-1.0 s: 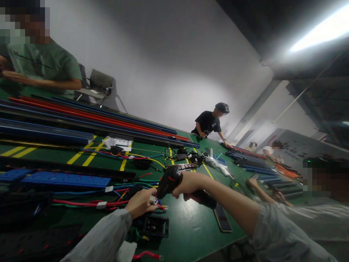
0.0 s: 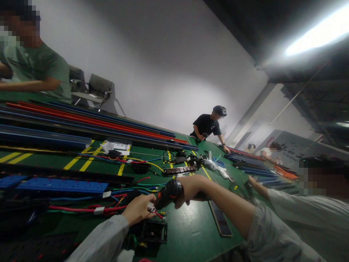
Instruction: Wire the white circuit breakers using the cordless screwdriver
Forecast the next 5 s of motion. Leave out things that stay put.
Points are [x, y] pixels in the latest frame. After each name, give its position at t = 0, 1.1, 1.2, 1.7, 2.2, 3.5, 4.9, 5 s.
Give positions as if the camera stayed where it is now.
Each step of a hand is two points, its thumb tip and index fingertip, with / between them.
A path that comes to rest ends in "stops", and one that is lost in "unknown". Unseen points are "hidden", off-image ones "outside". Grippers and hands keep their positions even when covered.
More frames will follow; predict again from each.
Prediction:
black and orange cordless screwdriver: [176, 191] [185, 219] [186, 218] [189, 215] stops
white circuit breaker: [151, 207] [148, 207] [148, 207] [147, 198] [147, 199] [147, 203] [146, 210] [146, 209]
left hand: [154, 213]/[156, 204] [139, 210]/[147, 205] [141, 208]/[147, 204] [139, 207]/[144, 198] [135, 202]/[143, 198] [139, 205]/[144, 199] [110, 195]/[117, 190] [113, 195]/[121, 187]
right hand: [178, 207]/[174, 202] [197, 231]/[190, 204] [193, 223]/[188, 201] [156, 205]/[153, 199] [156, 207]/[152, 200] [161, 209]/[152, 201] [158, 215]/[153, 212] [158, 210]/[153, 207]

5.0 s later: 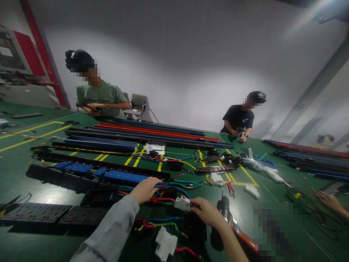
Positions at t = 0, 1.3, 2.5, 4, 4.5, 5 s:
blue socket strip with wires: [111, 175] [102, 172] [117, 175] [118, 171] [112, 166] [114, 162]
left hand: [156, 188]/[161, 182] [145, 184]/[153, 172] [170, 182]/[167, 180] [177, 187]/[183, 181] [177, 183]/[178, 186] [175, 183]/[179, 186]
right hand: [194, 207]/[189, 203] [184, 185]/[181, 178] [198, 176]/[194, 170] [185, 181]/[183, 185] [182, 181]/[181, 183] [181, 182]/[178, 182]

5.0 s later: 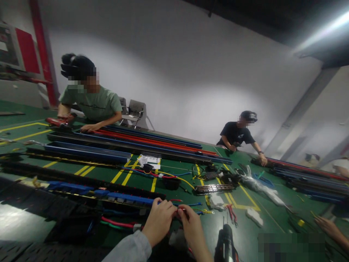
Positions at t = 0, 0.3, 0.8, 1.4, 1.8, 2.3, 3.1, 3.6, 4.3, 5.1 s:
white circuit breaker: [216, 202] [216, 202] [216, 202] [216, 202] [216, 202] [216, 202] [214, 201] [214, 203] [195, 218] [192, 216]
blue socket strip with wires: [101, 193] [98, 194] [99, 195] [104, 196] [105, 194] [115, 195] [115, 197] [111, 196] [107, 196] [105, 196]
left hand: [173, 211]/[177, 214] [171, 211]/[177, 213] [170, 210]/[177, 213] [174, 214]/[178, 216] [174, 211]/[177, 211] [175, 211]/[178, 208] [178, 216]/[181, 212] stops
right hand: [180, 209]/[177, 208] [180, 209]/[177, 206] [179, 209]/[177, 217] [195, 211]/[192, 218] [234, 205]/[231, 205] [231, 214]/[232, 206] [212, 207]/[213, 194] [216, 199]/[212, 197] [197, 216]/[198, 209] [191, 218]/[192, 216]

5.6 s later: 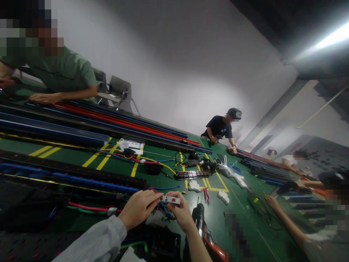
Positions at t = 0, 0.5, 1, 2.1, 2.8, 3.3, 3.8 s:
white circuit breaker: [171, 200] [171, 198] [172, 196] [178, 203] [170, 199] stops
left hand: [158, 201]/[164, 194] [158, 199]/[161, 196] [158, 199]/[161, 196] [158, 199]/[160, 197] [158, 198]/[157, 199] stops
right hand: [168, 204]/[170, 197] [167, 201]/[170, 195] [169, 199]/[172, 195] [175, 207]/[180, 199] [169, 203]/[174, 196] [168, 203]/[171, 197] [166, 203]/[170, 197]

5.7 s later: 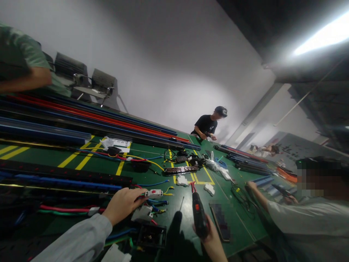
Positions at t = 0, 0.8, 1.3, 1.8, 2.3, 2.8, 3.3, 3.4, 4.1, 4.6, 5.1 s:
black and orange cordless screwdriver: [200, 217] [203, 209] [187, 194] [181, 193] [173, 190] [170, 185] stops
blue socket strip with wires: [57, 183] [52, 182] [48, 182] [45, 183] [45, 182] [46, 182] [45, 182] [46, 182] [48, 182] stops
left hand: [145, 198]/[147, 192] [145, 198]/[147, 192] [145, 197]/[147, 192] [145, 197]/[147, 193] [145, 197]/[145, 198] stops
right hand: [196, 226]/[198, 218] [197, 218]/[193, 217] [184, 210]/[179, 204] [179, 210]/[177, 204] [175, 205]/[171, 199] [170, 202]/[168, 196] [170, 201]/[169, 198] [171, 200]/[169, 198] [170, 199]/[168, 197] stops

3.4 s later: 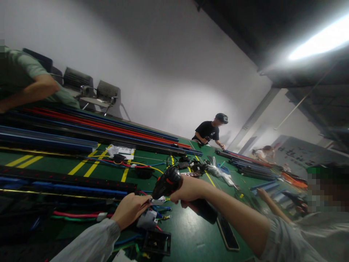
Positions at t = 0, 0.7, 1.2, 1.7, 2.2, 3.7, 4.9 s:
black and orange cordless screwdriver: [174, 186] [173, 187] [173, 187] [173, 188] [172, 187] [205, 213] [191, 225]
blue socket strip with wires: [63, 187] [64, 188] [65, 188] [66, 188] [66, 188] [66, 187] [82, 187]
left hand: [150, 202]/[148, 204] [149, 203]/[149, 201] [150, 202]/[149, 201] [149, 202]/[149, 202] [149, 202]/[149, 203] [152, 203]/[154, 197] [153, 201]/[152, 195]
right hand: [176, 202]/[174, 200] [175, 201]/[173, 199] [175, 202]/[173, 200] [174, 203]/[172, 200] [173, 203]/[171, 200] [203, 220]/[202, 200] unknown

